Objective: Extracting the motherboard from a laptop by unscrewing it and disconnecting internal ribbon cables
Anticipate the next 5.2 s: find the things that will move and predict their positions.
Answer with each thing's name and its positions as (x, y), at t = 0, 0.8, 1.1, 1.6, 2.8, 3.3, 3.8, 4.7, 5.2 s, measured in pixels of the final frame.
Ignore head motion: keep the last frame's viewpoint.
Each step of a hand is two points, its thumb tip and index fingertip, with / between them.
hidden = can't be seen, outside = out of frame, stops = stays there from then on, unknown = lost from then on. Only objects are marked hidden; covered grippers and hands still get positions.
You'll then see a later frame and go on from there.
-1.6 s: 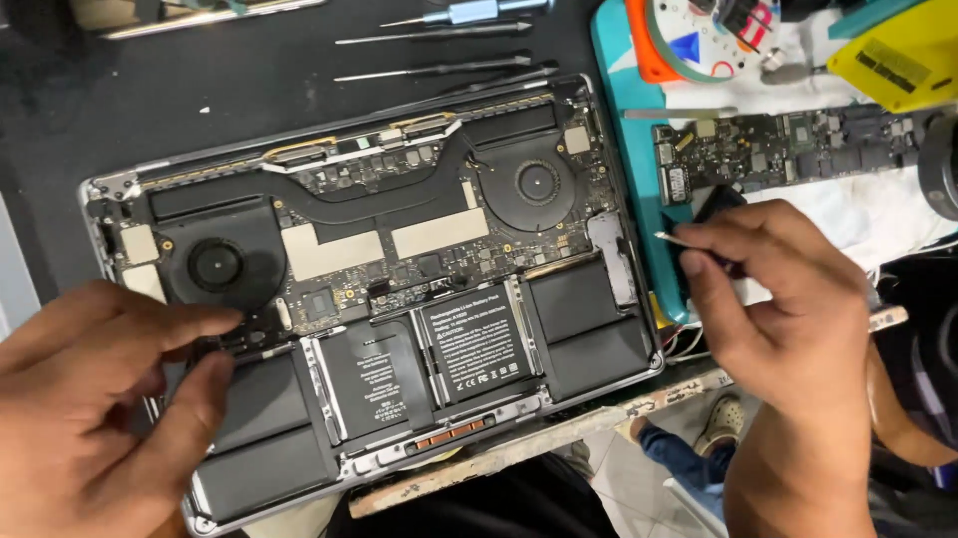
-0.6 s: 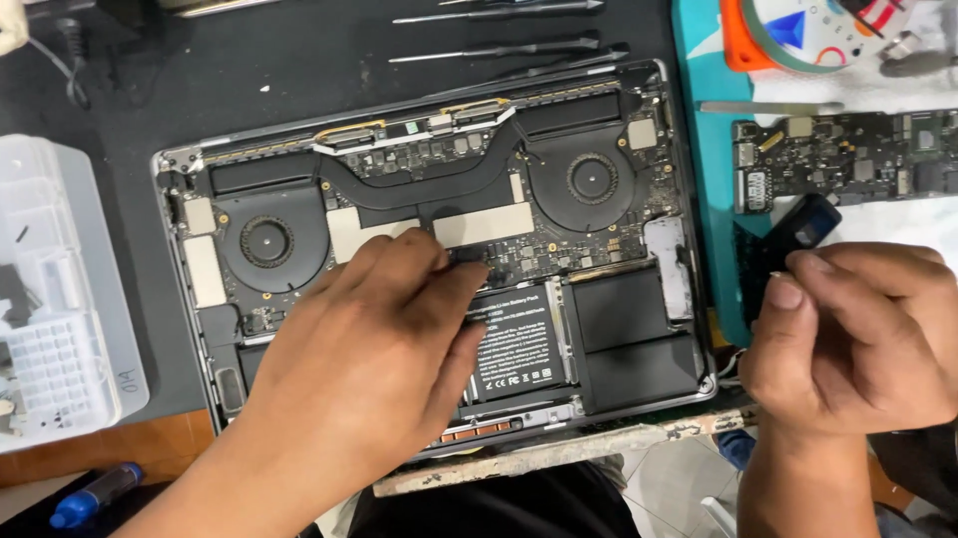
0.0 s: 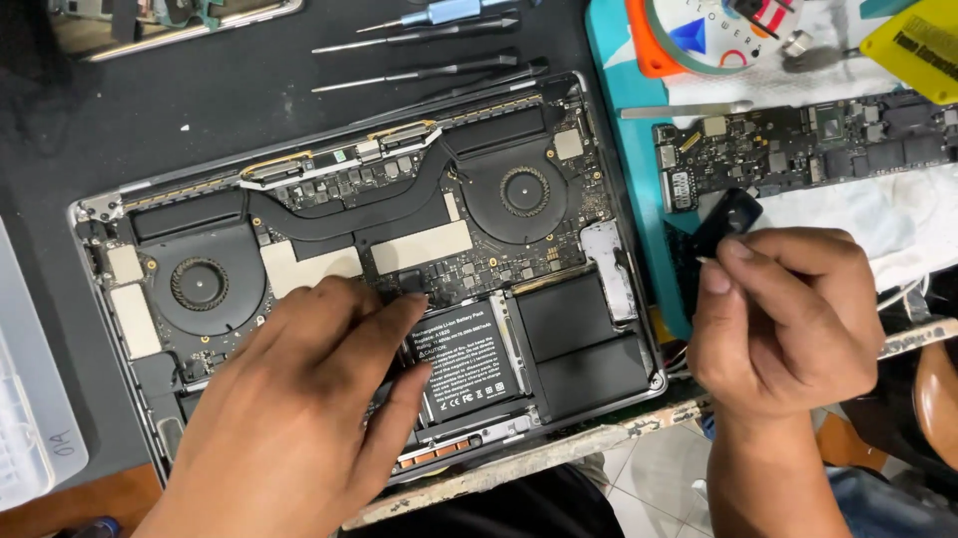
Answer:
purple-handled screwdriver: (724, 266) (592, 257) (577, 258) (455, 305) (438, 305) (423, 307) (373, 314) (532, 274) (621, 241)
left hand: (422, 374)/(410, 300) (226, 449)/(209, 391) (224, 453)/(201, 390) (210, 469)/(200, 423) (196, 477)/(193, 432) (206, 471)/(203, 424) (209, 471)/(201, 425) (180, 481)/(181, 471) (175, 483)/(174, 484)
right hand: (717, 258)/(727, 248) (634, 240)/(605, 237) (617, 244)/(605, 241) (626, 250)/(608, 235) (647, 247)/(635, 223) (641, 244)/(629, 229) (625, 243)/(616, 235) (673, 232)/(669, 217) (707, 213)/(707, 202)

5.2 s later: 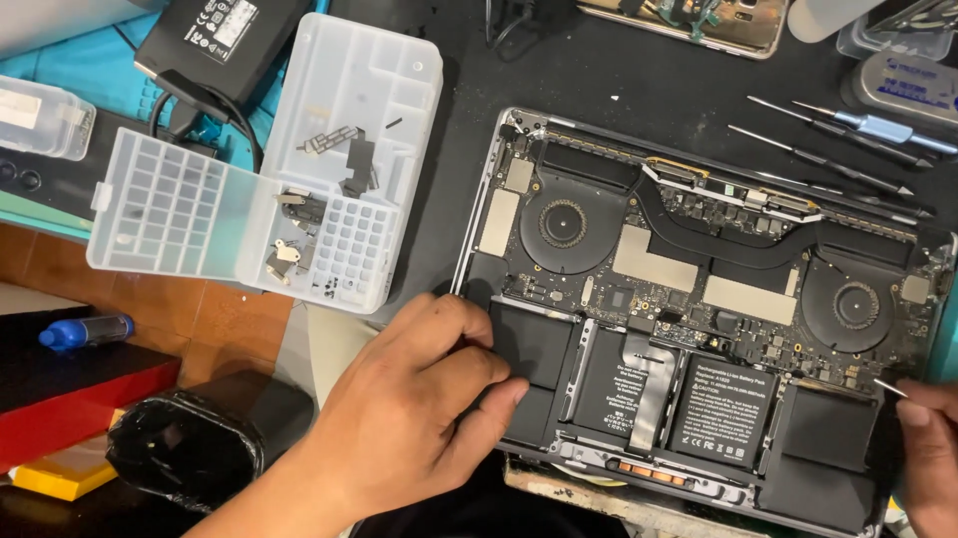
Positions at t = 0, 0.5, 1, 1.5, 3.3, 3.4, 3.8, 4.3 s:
purple-handled screwdriver: (903, 395) (901, 394) (899, 393) outside (921, 198) stops
black precision screwdriver: hidden hidden hidden hidden hidden outside (614, 33) (573, 37)
left hand: (518, 385)/(496, 381) (517, 386)/(496, 382) (521, 387)/(503, 372) (516, 401)/(514, 368) outside outside (608, 85)/outside (559, 112)/(547, 96)

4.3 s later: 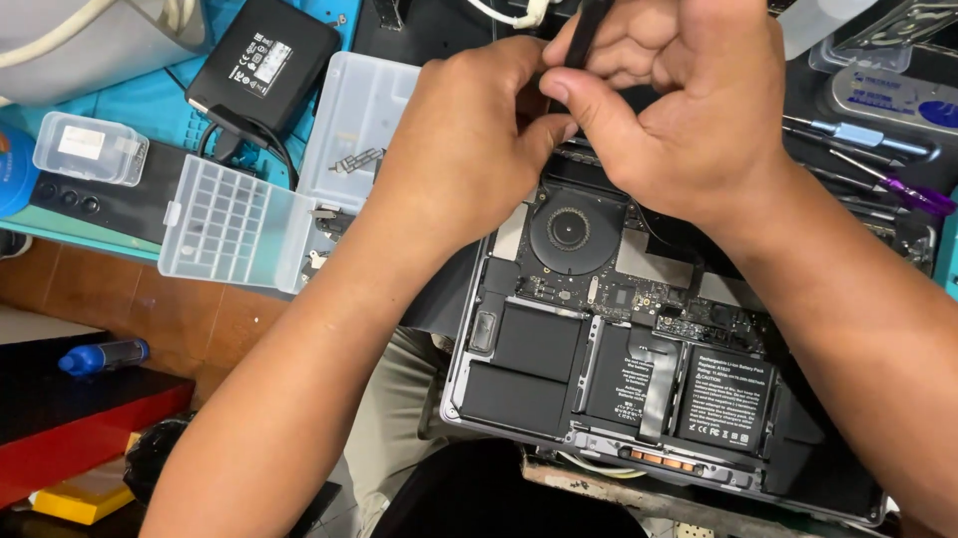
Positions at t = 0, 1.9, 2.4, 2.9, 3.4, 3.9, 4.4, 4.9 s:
black precision screwdriver: (573, 54) (568, 74) (550, 88) (567, 76) (578, 79) (583, 78) (578, 75) (588, 76)
left hand: (563, 119)/(552, 106) (579, 103)/(544, 131) (588, 115)/(543, 119) (512, 127)/(520, 121) (514, 151)/(524, 146) (510, 137)/(512, 152) (583, 111)/(522, 130) (538, 148)/(511, 146)

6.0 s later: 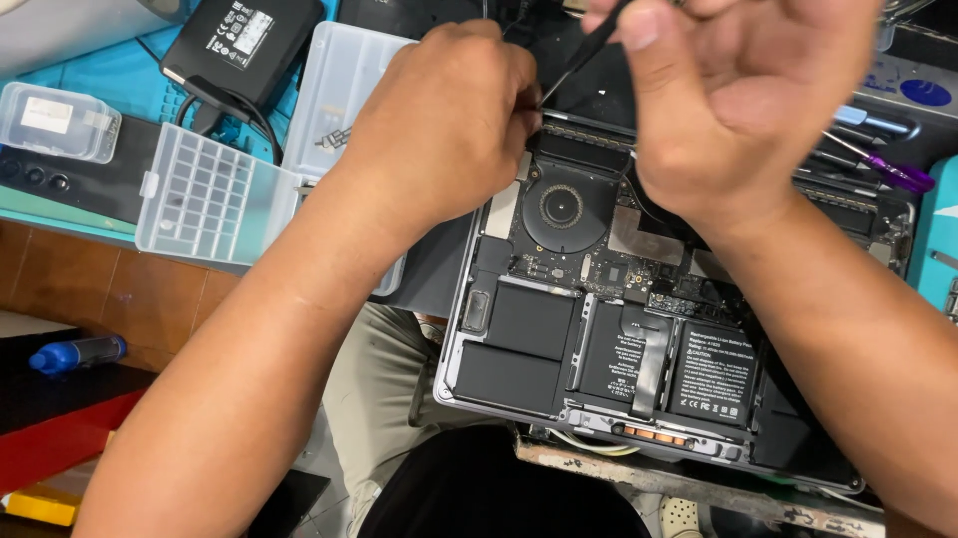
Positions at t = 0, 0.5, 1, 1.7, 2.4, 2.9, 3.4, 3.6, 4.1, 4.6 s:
purple-handled screwdriver: (874, 160) (874, 160) (874, 160) (874, 160) (874, 160) (874, 160) (874, 160) (883, 161) (857, 164) outside
black precision screwdriver: hidden hidden outside outside outside outside (684, 97) (615, 86) (625, 83) (635, 81)
left hand: (520, 114)/(515, 118) (257, 188)/(261, 210) (548, 225)/(512, 213) outside (947, 209)/(945, 201) outside (639, 105)/(630, 100) (545, 91)/(544, 104) (618, 89)/(628, 92) outside

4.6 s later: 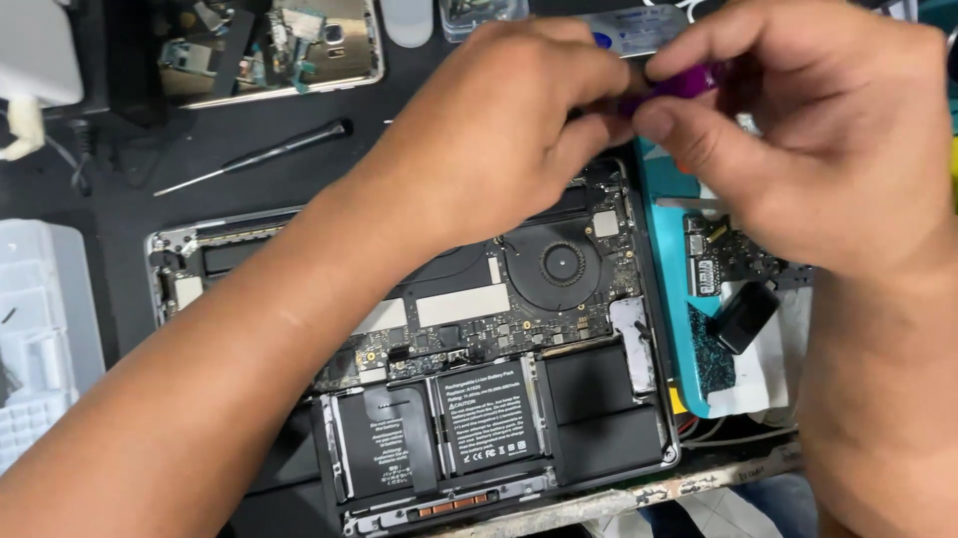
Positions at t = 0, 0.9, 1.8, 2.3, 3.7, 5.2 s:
purple-handled screwdriver: (647, 96) (640, 103) (628, 108) (631, 117) (668, 101) (652, 113)
left hand: (627, 125)/(617, 114) (626, 140)/(615, 123) (633, 125)/(566, 147) (649, 143)/(591, 137) (558, 148)/(554, 175) (455, 213)/(464, 223)
right hand: (635, 109)/(658, 63) (627, 95)/(682, 71) (657, 83)/(665, 66) (636, 71)/(665, 56) (689, 67)/(734, 35) (621, 115)/(694, 77)

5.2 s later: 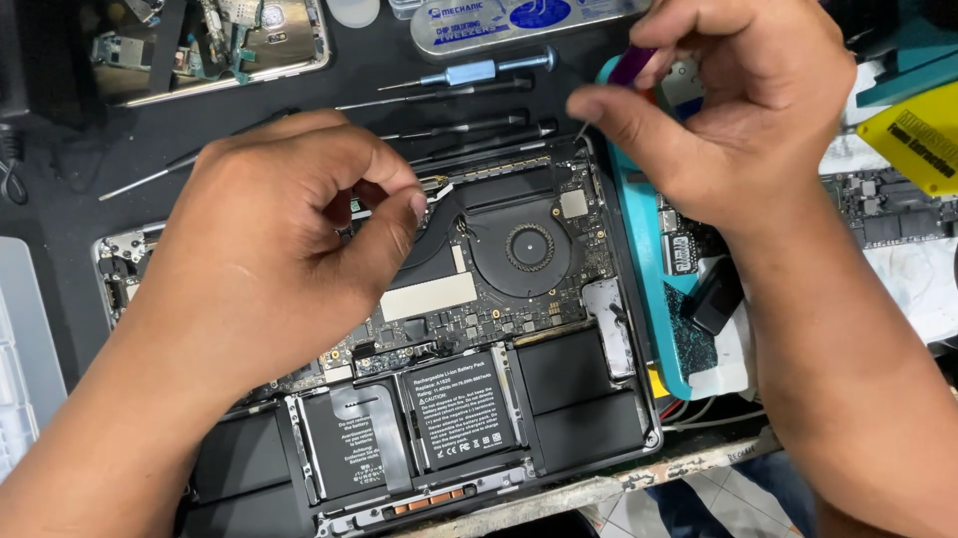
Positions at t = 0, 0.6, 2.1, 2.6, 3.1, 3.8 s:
purple-handled screwdriver: (614, 87) (607, 97) (617, 86) (634, 78) (621, 83) (620, 81)
left hand: (404, 206)/(414, 216) (480, 180)/(477, 187) (530, 149)/(531, 176) (555, 153)/(551, 166) (519, 148)/(512, 178) (516, 151)/(516, 178)
right hand: (578, 91)/(652, 43) (640, 52)/(648, 35) (599, 70)/(639, 20) (664, 40)/(670, 33) (627, 46)/(647, 22) (630, 47)/(646, 33)

